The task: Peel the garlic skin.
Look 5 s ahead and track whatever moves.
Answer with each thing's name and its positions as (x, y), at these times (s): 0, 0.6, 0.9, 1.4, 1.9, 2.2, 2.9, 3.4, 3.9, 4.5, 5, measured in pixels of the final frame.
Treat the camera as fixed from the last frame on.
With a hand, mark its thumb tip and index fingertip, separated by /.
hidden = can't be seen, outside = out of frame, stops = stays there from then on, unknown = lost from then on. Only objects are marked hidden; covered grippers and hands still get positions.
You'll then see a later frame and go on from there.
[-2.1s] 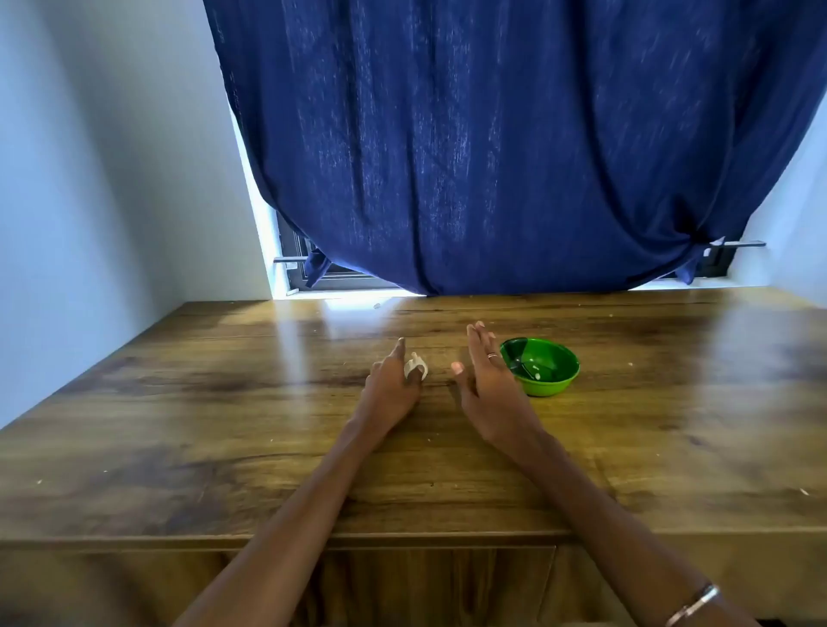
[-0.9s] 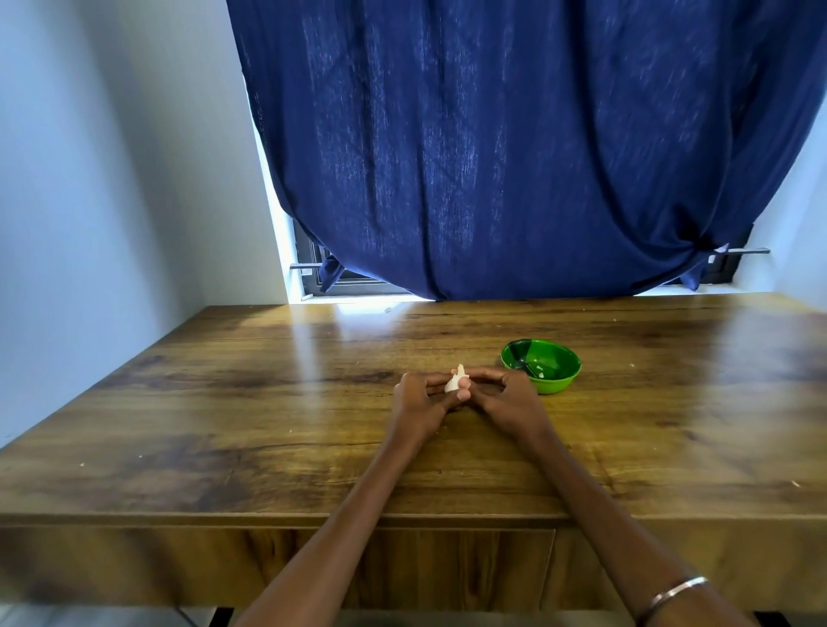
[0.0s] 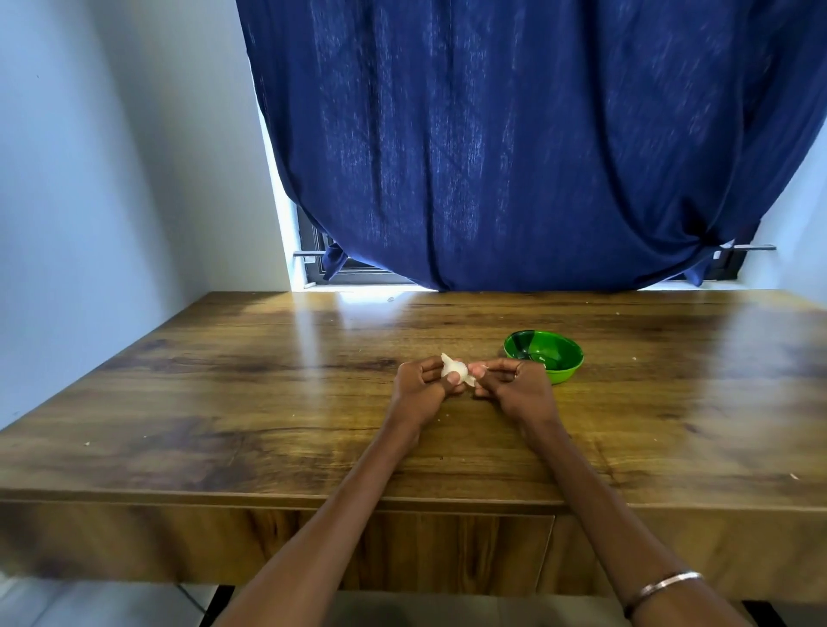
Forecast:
left hand: (452, 380)/(442, 361) (459, 379)/(450, 363) (455, 379)/(451, 369) (433, 384)/(428, 347) (464, 380)/(458, 357) (472, 388)/(458, 364) (467, 387)/(453, 364) (472, 383)/(460, 360) (467, 388)/(449, 363) (463, 381)/(443, 348) (471, 391)/(457, 374)
right hand: (474, 373)/(474, 368) (461, 374)/(460, 355) (465, 373)/(462, 355) (472, 368)/(472, 354) (471, 369)/(468, 355) (470, 372)/(467, 359) (471, 376)/(463, 359) (472, 370)/(462, 362) (474, 376)/(475, 373) (466, 366)/(461, 353) (469, 371)/(460, 362)

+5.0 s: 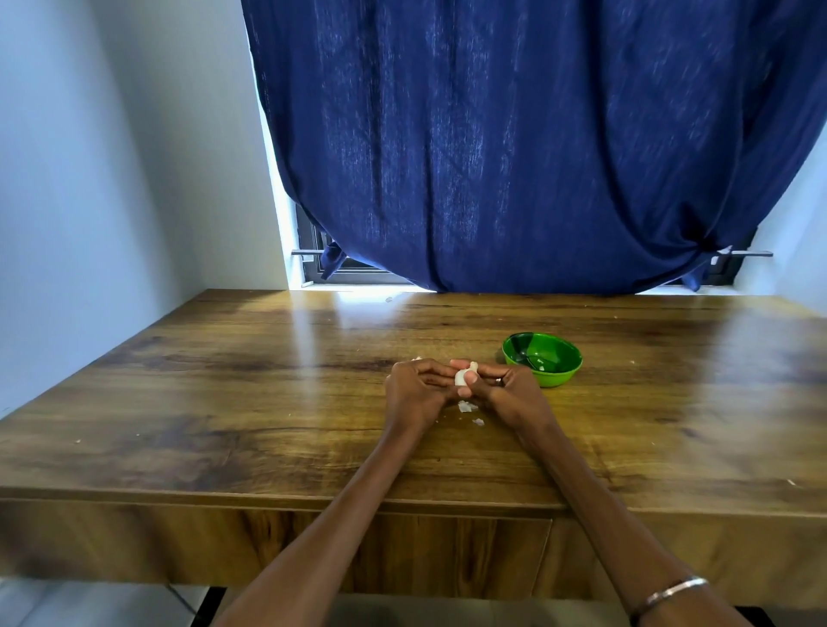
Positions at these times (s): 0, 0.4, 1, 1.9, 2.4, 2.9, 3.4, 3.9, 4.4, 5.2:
left hand: (469, 393)/(456, 375) (479, 385)/(465, 366) (451, 379)/(442, 356) (462, 382)/(457, 370) (463, 387)/(458, 371) (454, 369)/(461, 372) (467, 381)/(459, 369) (459, 383)/(455, 377) (468, 385)/(456, 372) (465, 382)/(458, 363)
right hand: (467, 373)/(458, 363) (477, 365)/(473, 362) (476, 376)/(473, 354) (463, 371)/(451, 353) (468, 377)/(456, 365) (474, 372)/(465, 364) (465, 373)/(459, 358) (473, 370)/(458, 361) (474, 374)/(469, 368) (468, 372)/(464, 356)

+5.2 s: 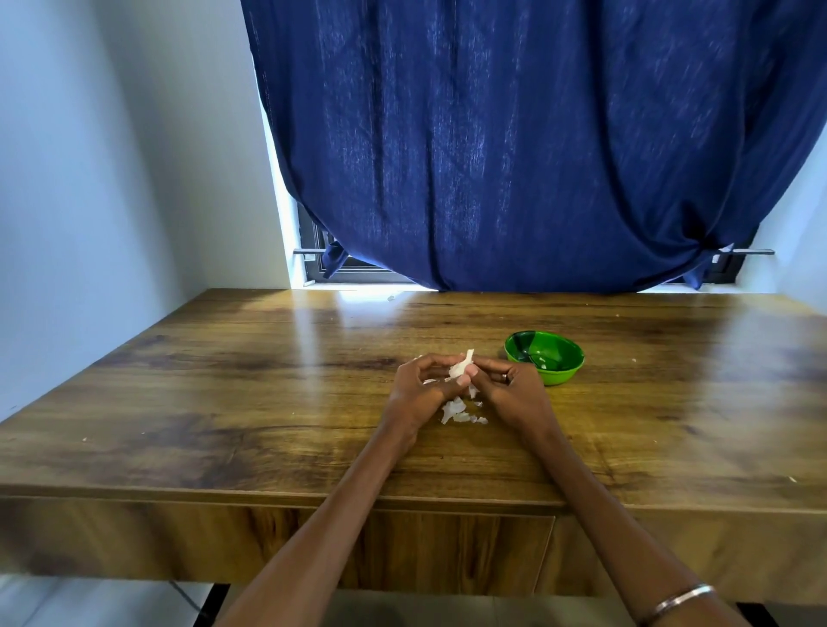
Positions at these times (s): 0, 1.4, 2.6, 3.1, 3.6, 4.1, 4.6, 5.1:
left hand: (467, 380)/(460, 362) (469, 383)/(461, 362) (470, 387)/(467, 364) (476, 386)/(456, 368) (447, 380)/(446, 361) (459, 382)/(457, 362) (474, 390)/(465, 368) (473, 387)/(443, 361)
right hand: (470, 371)/(466, 354) (478, 366)/(463, 353) (467, 371)/(452, 366) (472, 368)/(467, 360) (475, 380)/(473, 368) (463, 364)/(453, 356) (463, 369)/(446, 360) (463, 366)/(442, 360)

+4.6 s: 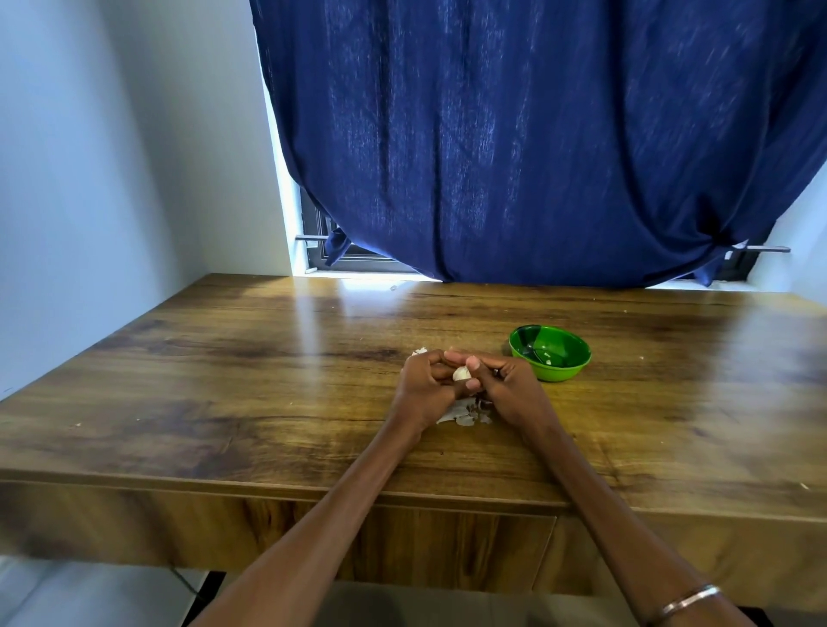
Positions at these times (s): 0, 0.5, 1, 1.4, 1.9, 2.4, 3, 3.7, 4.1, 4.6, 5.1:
white garlic bulb: (461, 374) (464, 374) (463, 367) (463, 362) (464, 355) (463, 365) (459, 364) (458, 361) (457, 362) (472, 359) (459, 357)
left hand: (477, 384)/(468, 362) (476, 381)/(445, 354) (466, 373)/(451, 354) (454, 356)/(462, 355) (476, 365)/(462, 357) (473, 381)/(460, 366) (456, 369)/(451, 351) (471, 367)/(457, 355) (446, 363)/(448, 355) (462, 362)/(459, 348) (460, 372)/(452, 357)
right hand: (466, 362)/(449, 352) (466, 360)/(444, 352) (481, 356)/(462, 343) (455, 366)/(456, 338) (464, 358)/(454, 341) (474, 361)/(455, 351) (488, 356)/(464, 346) (471, 363)/(458, 340) (471, 357)/(451, 357) (481, 357)/(461, 348) (465, 355)/(447, 339)

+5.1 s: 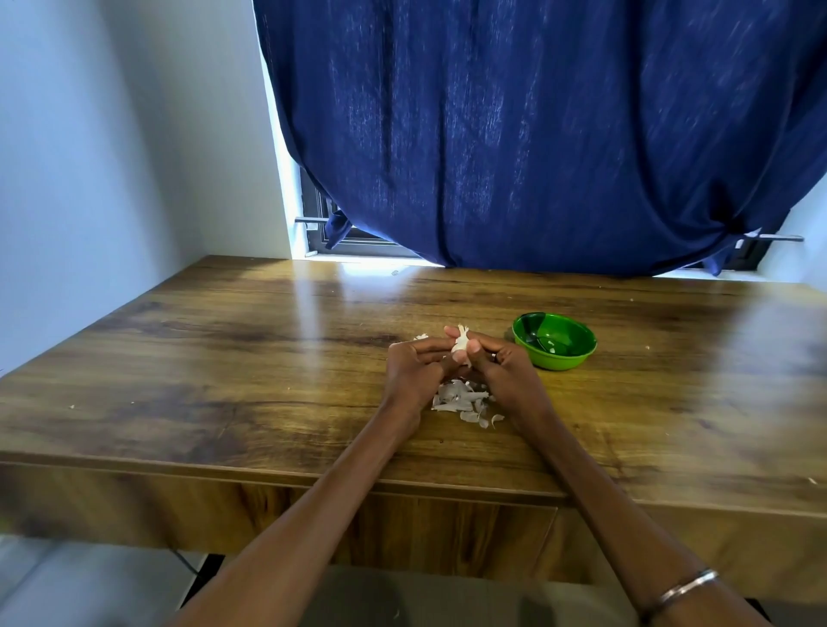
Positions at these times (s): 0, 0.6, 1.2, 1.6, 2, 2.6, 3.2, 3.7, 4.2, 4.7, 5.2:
white garlic bulb: (461, 344) (464, 348) (480, 348) (477, 347) (469, 345) (467, 345) (463, 341) (464, 349) (459, 345) (457, 347) (470, 342)
left hand: (462, 359)/(454, 344) (460, 361)/(453, 348) (458, 357)/(455, 341) (453, 352)/(461, 330) (471, 351)/(463, 337) (479, 361)/(461, 347) (467, 348)/(461, 336) (452, 350)/(458, 337) (453, 350)/(451, 341) (449, 351)/(442, 341) (458, 336)/(458, 341)
right hand: (468, 341)/(450, 326) (474, 339)/(449, 333) (485, 335)/(461, 339) (486, 337)/(463, 335) (480, 334)/(455, 333) (477, 341)/(456, 331) (482, 332)/(458, 323) (491, 338)/(474, 332) (459, 338)/(453, 331) (463, 339)/(454, 328) (477, 332)/(467, 325)

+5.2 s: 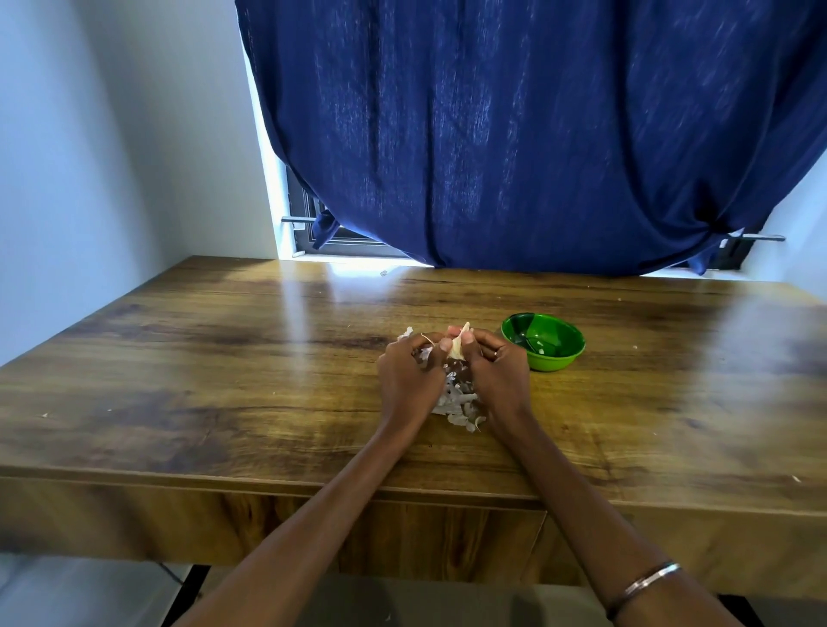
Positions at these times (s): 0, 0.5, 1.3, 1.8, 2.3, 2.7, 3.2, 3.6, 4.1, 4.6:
white garlic bulb: (459, 344) (445, 341) (459, 342) (450, 344) (443, 347) (443, 341) (462, 338) (446, 346) (436, 349) (438, 347)
left hand: (446, 338)/(447, 344) (449, 353)/(446, 343) (450, 345)/(450, 337) (456, 355)/(448, 344) (457, 356)/(454, 351) (449, 349)/(455, 361) (455, 355)/(463, 365) (453, 354)/(448, 348) (439, 353)/(453, 349) (437, 355)/(448, 351)
right hand: (466, 334)/(455, 327) (450, 335)/(436, 326) (474, 332)/(453, 335) (458, 331)/(442, 336) (451, 338)/(437, 331) (452, 333)/(433, 329) (475, 327)/(453, 347) (474, 325)/(460, 315) (442, 343)/(438, 331) (444, 341)/(431, 331)

